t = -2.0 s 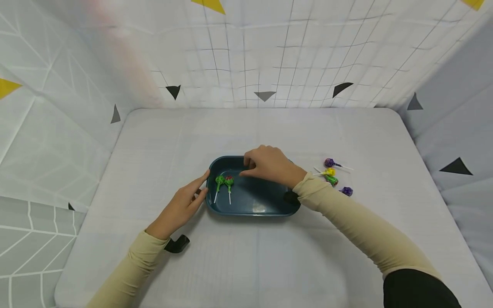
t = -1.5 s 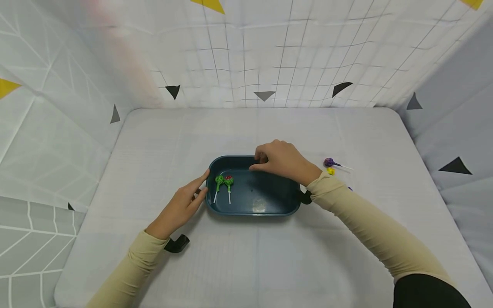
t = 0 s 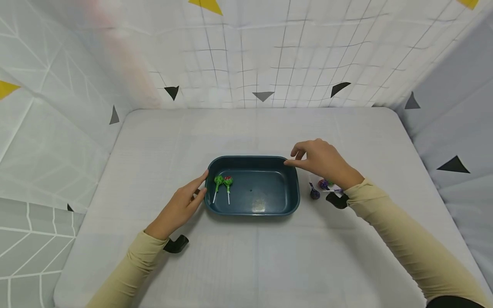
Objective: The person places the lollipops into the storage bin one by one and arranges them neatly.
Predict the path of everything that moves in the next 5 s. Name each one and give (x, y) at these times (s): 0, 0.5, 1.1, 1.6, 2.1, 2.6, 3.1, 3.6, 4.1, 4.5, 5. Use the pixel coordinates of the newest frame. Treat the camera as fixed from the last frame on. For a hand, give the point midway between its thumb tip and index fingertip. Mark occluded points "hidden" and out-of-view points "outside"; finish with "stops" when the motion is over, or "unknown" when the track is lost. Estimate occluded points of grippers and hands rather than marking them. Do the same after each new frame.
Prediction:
green lollipop: (329, 180) (329, 180) (329, 180) (329, 178) (329, 178) (328, 176) (329, 175) (330, 174) (330, 171) (328, 171) (325, 169)
right hand: (295, 162) (309, 166) (329, 173) (338, 179) (336, 181) (338, 178) (336, 177) (336, 175) (335, 173) (335, 170) (330, 169)

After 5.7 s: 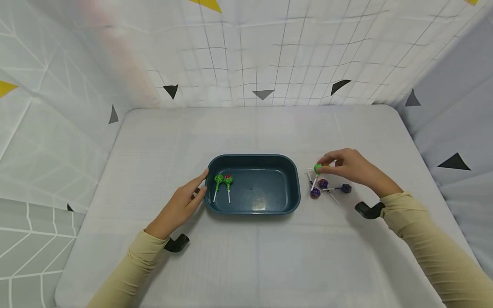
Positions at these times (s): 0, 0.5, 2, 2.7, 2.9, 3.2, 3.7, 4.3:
green lollipop: (317, 170) (314, 170) (290, 171) (279, 172) (276, 173) (273, 174) (267, 176) (259, 178)
right hand: (322, 168) (320, 169) (295, 171) (284, 173) (281, 173) (278, 174) (271, 176) (264, 178)

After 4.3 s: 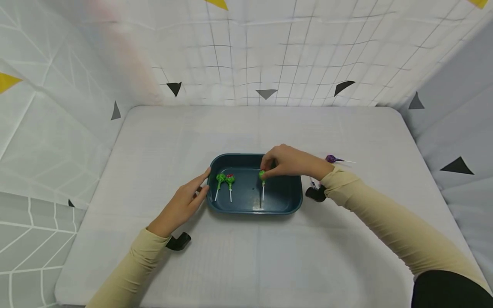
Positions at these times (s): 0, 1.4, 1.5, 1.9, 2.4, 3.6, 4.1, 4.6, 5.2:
green lollipop: (262, 177) (246, 181) (246, 181) (242, 182) stops
right hand: (267, 177) (251, 181) (250, 181) (246, 182) (242, 181) (242, 181) (243, 180) (247, 178) (257, 175)

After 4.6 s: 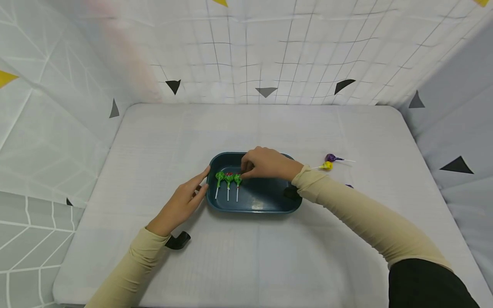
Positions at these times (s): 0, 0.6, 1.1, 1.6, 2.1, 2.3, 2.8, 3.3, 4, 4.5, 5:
right hand: (247, 177) (257, 174) (267, 169) (280, 166) (294, 166) (300, 166) (320, 172) (329, 180) (327, 187) (328, 186) (330, 182)

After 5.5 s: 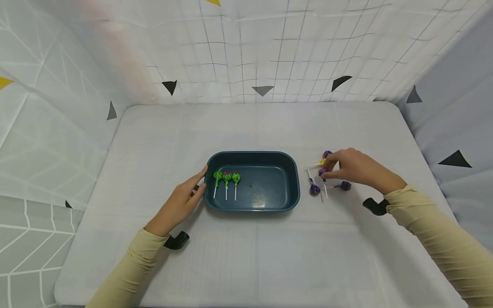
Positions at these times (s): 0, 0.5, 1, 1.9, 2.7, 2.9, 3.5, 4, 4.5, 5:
purple lollipop: (323, 175) (321, 171) (316, 166) (301, 164) (286, 165) (282, 167) (271, 168) (264, 170) (257, 172) (250, 174)
right hand: (328, 175) (326, 172) (322, 167) (307, 165) (292, 168) (289, 169) (278, 170) (270, 173) (263, 174) (256, 175)

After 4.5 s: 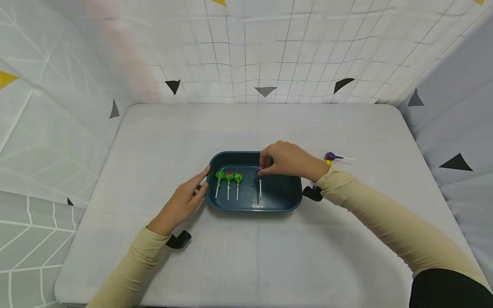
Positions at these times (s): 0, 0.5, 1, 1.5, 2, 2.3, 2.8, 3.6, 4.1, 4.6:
purple lollipop: (260, 172) (253, 174) (246, 178) stops
right hand: (266, 174) (259, 174) (252, 178) (251, 179) (251, 180) (250, 180) (250, 180) (252, 177) (259, 171) (273, 164)

